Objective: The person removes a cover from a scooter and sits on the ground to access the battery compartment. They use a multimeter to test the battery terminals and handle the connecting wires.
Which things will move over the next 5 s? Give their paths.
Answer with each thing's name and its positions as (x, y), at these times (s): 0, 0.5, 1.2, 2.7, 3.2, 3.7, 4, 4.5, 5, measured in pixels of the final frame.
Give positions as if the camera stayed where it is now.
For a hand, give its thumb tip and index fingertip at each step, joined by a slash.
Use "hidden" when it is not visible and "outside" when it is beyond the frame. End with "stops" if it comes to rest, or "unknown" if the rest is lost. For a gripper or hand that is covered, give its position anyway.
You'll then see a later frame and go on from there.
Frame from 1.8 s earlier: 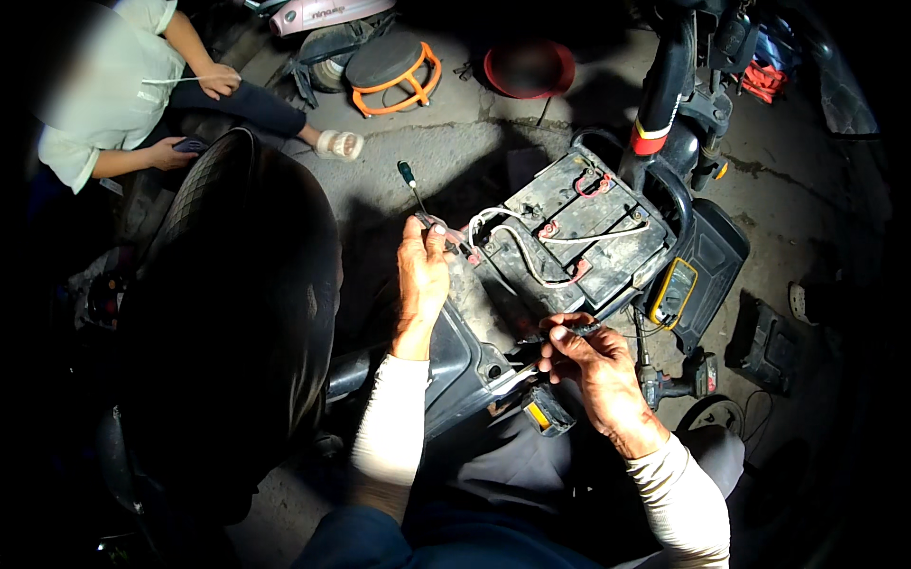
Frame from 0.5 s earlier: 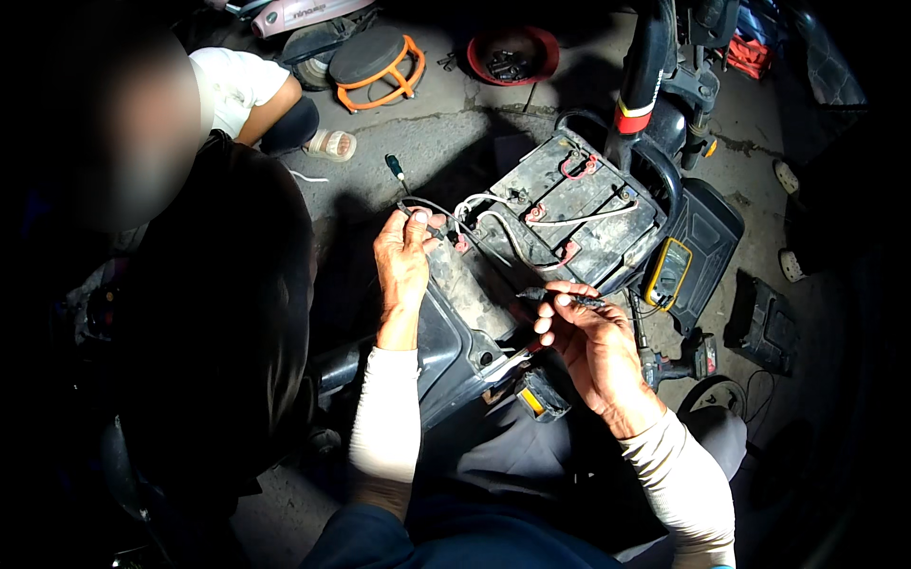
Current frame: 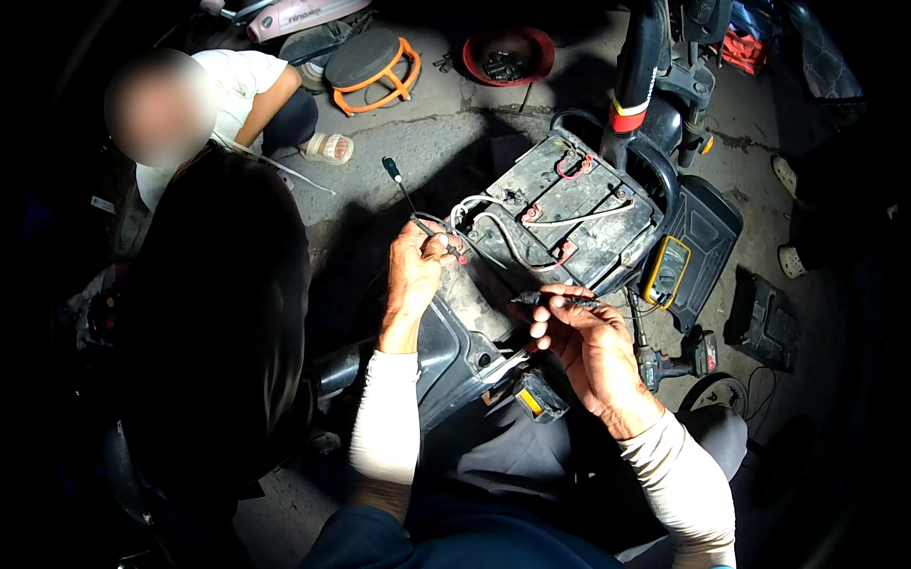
red multimeter probe: (446, 248) (438, 232) (440, 239) (441, 245) (432, 243) (424, 241) (427, 242) (434, 243) (439, 241)
black multimeter probe: (557, 300) (555, 293) (552, 294) (528, 216) (520, 198) (517, 195) (524, 190) (537, 199) (578, 193)
left hand: (443, 235)/(445, 231) (442, 232)/(438, 222) (446, 233)/(444, 230) (441, 244)/(438, 237) (431, 242)/(423, 236) (416, 241)/(410, 233) (418, 239)/(417, 230) (439, 239)/(434, 237) (450, 238)/(444, 236)
right hand: (557, 300)/(545, 291) (555, 294)/(544, 284) (555, 288)/(545, 285) (524, 219)/(525, 210) (515, 217)/(519, 217) (514, 211)/(521, 204) (519, 208)/(524, 194) (530, 202)/(527, 201) (568, 188)/(561, 187)

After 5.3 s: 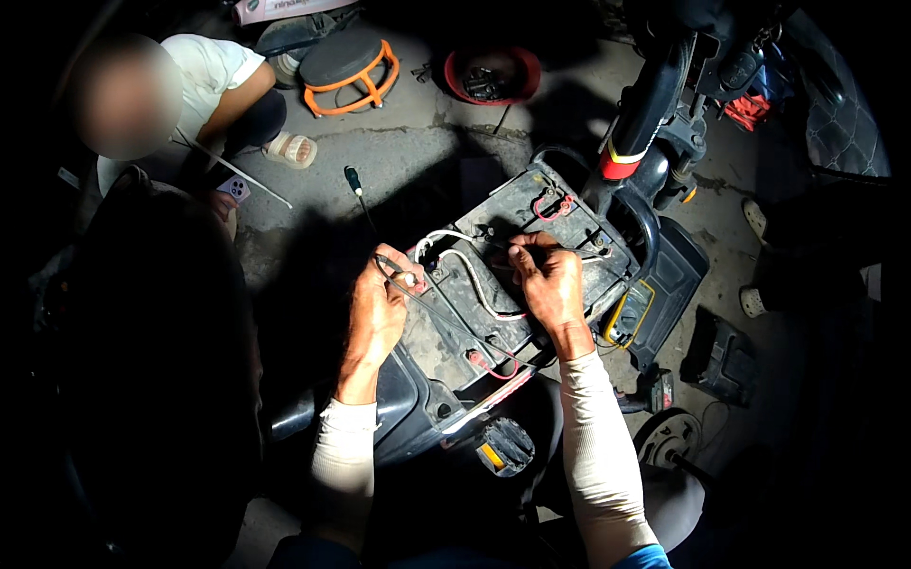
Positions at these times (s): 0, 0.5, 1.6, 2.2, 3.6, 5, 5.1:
black multimeter probe: (524, 250) (522, 244) (511, 248) (483, 236) (465, 242) (453, 236) (452, 237)
left hand: (414, 277)/(410, 272) (417, 275)/(412, 272) (413, 282)/(413, 278) (386, 279)/(380, 275) (370, 261)/(371, 266) (355, 277)/(357, 269) (346, 273)/(347, 267)
right hand: (516, 250)/(514, 249) (511, 245)/(513, 240) (500, 254)/(507, 243) (485, 258)/(488, 244) (466, 248)/(473, 242) (453, 244)/(459, 240) (453, 245)/(459, 240)

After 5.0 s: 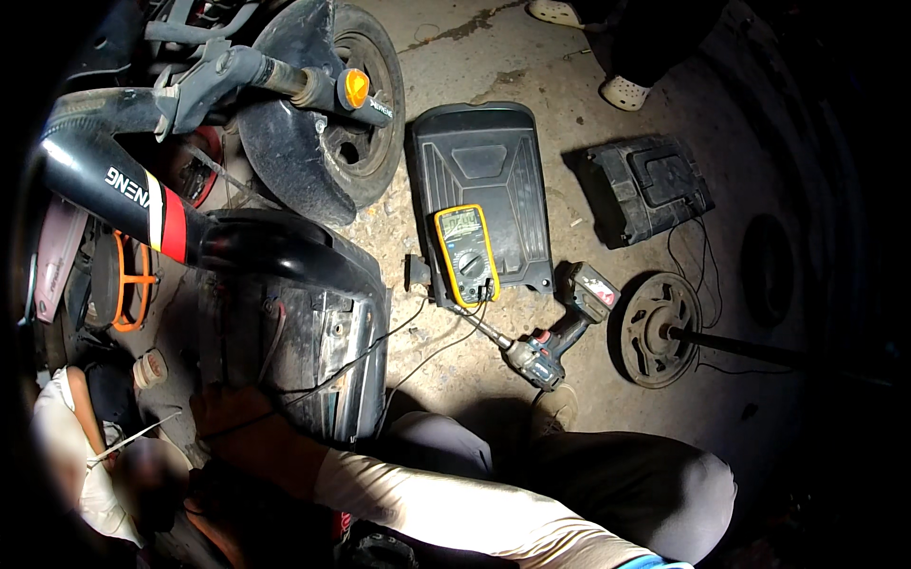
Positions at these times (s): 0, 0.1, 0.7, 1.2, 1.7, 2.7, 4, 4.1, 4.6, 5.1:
black multimeter probe: (204, 415) (204, 417) (206, 415) (213, 408) (229, 396) (498, 275) hidden hidden hidden hidden
left hand: (211, 482)/(209, 472) (208, 481)/(207, 474) (213, 479)/(214, 469) (219, 473)/(216, 465) (215, 461)/(215, 457) (269, 454)/(263, 439) (252, 457)/(249, 443) (254, 454)/(251, 439) (266, 442)/(263, 427) (266, 441)/(263, 427)
right hand: (211, 421)/(211, 411) (211, 420)/(212, 411) (215, 423)/(217, 414) (229, 408)/(220, 395) (229, 404)/(229, 386) (476, 264)/(502, 252) unknown

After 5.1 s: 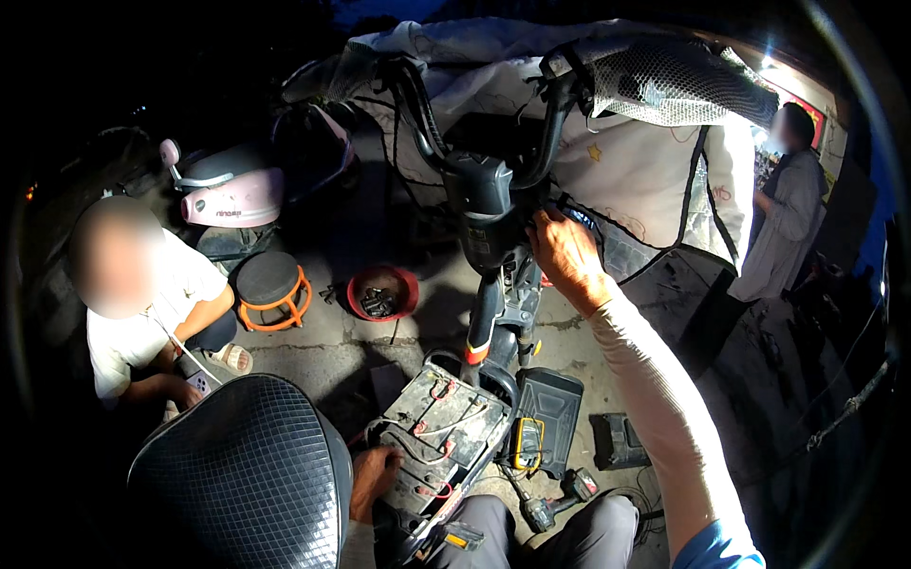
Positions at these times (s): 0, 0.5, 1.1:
scooter key with black fob: (538, 228) (574, 249) hidden
right hand: (533, 228)/(537, 221) (525, 254)/(542, 247) (424, 502)/(425, 491)

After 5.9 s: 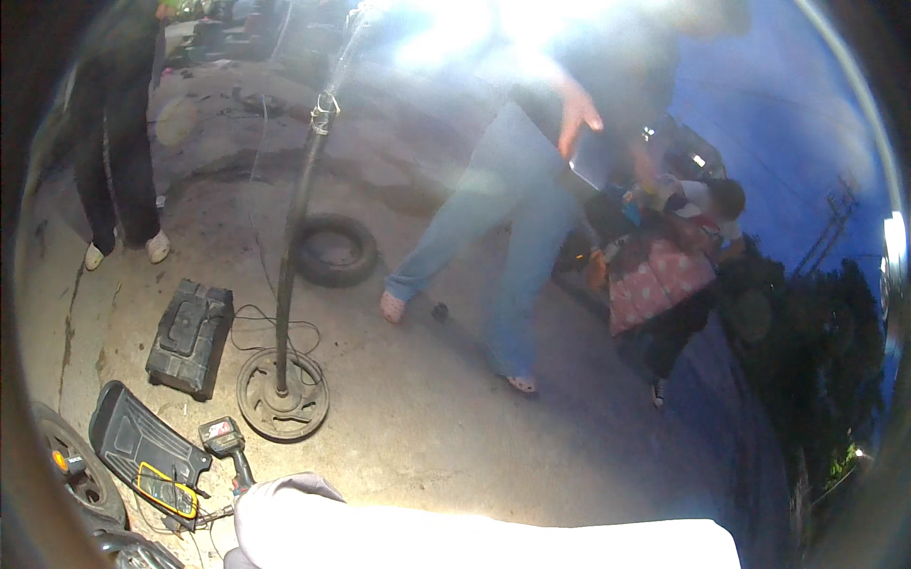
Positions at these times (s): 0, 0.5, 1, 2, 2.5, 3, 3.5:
left hand: outside outside/(190, 564) outside outside stops

